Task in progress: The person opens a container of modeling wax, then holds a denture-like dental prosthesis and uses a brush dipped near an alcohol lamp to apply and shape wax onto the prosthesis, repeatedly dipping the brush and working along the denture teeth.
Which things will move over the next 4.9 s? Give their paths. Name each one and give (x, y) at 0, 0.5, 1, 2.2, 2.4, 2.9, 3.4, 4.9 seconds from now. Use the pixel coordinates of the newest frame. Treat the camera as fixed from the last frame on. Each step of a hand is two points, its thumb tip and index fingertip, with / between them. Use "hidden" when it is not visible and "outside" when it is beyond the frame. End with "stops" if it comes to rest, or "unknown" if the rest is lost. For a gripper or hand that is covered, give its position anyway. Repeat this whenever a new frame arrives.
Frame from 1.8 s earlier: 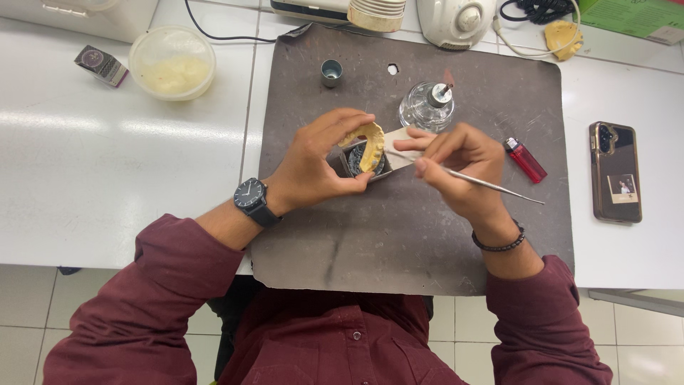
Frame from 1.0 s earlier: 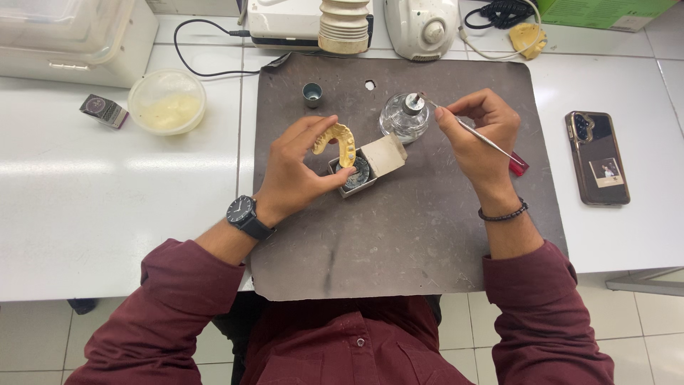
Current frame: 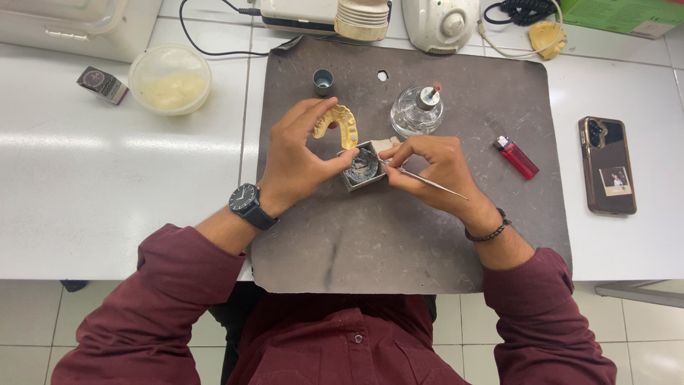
yellow dental arch model: (344, 120) (351, 127) (365, 142) (364, 142) (364, 142) (358, 134) (357, 132) (346, 119)
thin metal wax carving tool: (419, 179) (445, 167) (451, 177) (451, 176) (450, 176) (487, 146) (482, 140) (421, 179)
left hand: (352, 153)/(336, 99) (357, 162)/(347, 106) (366, 181)/(363, 122) (364, 184)/(363, 123) (364, 183)/(361, 122) (362, 175)/(354, 116) (362, 172)/(352, 113) (356, 155)/(337, 101)
right hand: (387, 168)/(396, 167) (407, 159)/(413, 155) (406, 167)/(421, 170) (404, 164)/(420, 169) (404, 165)/(418, 168) (454, 116)/(470, 118) (455, 108)/(466, 110) (388, 172)/(389, 163)

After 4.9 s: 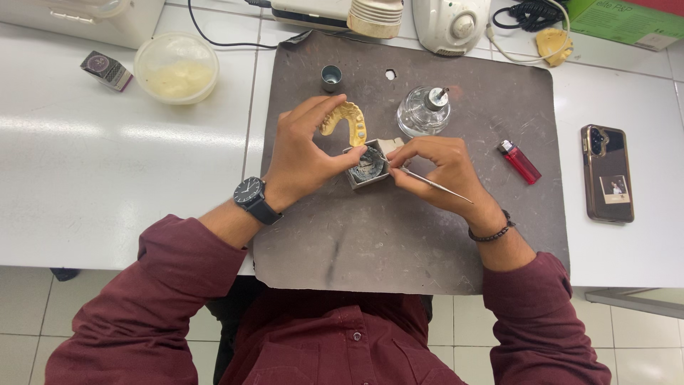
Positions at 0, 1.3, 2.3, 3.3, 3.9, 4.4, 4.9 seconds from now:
yellow dental arch model: (353, 117) (372, 141) (370, 141) (363, 127) (363, 128) (356, 120) (351, 114)
thin metal wax carving tool: (424, 180) (453, 176) (457, 179) (480, 149) (477, 146) (477, 148) (427, 180)
left hand: (361, 153)/(344, 97) (370, 183)/(372, 121) (368, 184)/(371, 122) (365, 167)/(358, 109) (364, 168)/(358, 109) (361, 159)/(348, 102) (358, 152)/(340, 95)
right hand: (392, 171)/(393, 162) (410, 165)/(422, 165) (411, 168)/(424, 170) (461, 115)/(470, 117) (458, 114)/(468, 117) (455, 114)/(464, 115) (391, 171)/(397, 166)

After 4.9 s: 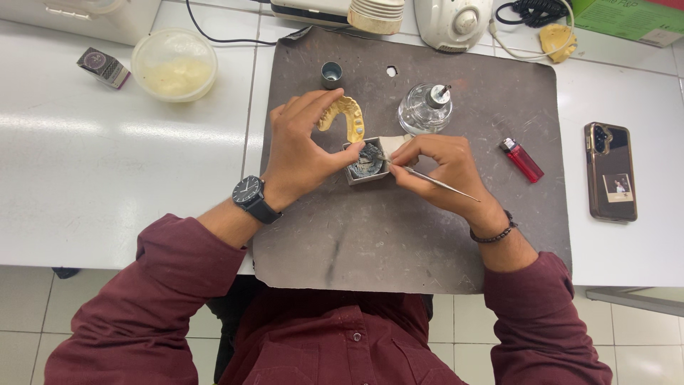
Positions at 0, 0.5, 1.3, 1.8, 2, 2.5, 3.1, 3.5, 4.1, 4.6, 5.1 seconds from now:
yellow dental arch model: (352, 111) (354, 113) (372, 137) (370, 138) (369, 139) (369, 139) (368, 138) (369, 138) (358, 123) (357, 121) (348, 112)
thin metal wax carving tool: (429, 179) (425, 177) (457, 169) (453, 181) (451, 182) (449, 182) (449, 182) (450, 181) (492, 144) (484, 143) (470, 164)
left hand: (358, 150)/(340, 92) (360, 152)/(343, 94) (368, 178)/(369, 117) (368, 179)/(372, 121) (368, 179)/(373, 121) (367, 177)/(372, 121) (366, 178)/(371, 120) (367, 178)/(372, 120) (360, 162)/(356, 105) (359, 161)/(355, 103) (355, 150)/(344, 93)
right hand: (392, 169)/(398, 164) (390, 166)/(396, 161) (413, 161)/(424, 156) (404, 167)/(417, 170) (402, 169)/(414, 172) (401, 169)/(412, 172) (401, 170)/(412, 173) (402, 169)/(413, 170) (467, 112)/(476, 112) (458, 111)/(468, 109) (432, 143)/(436, 135)

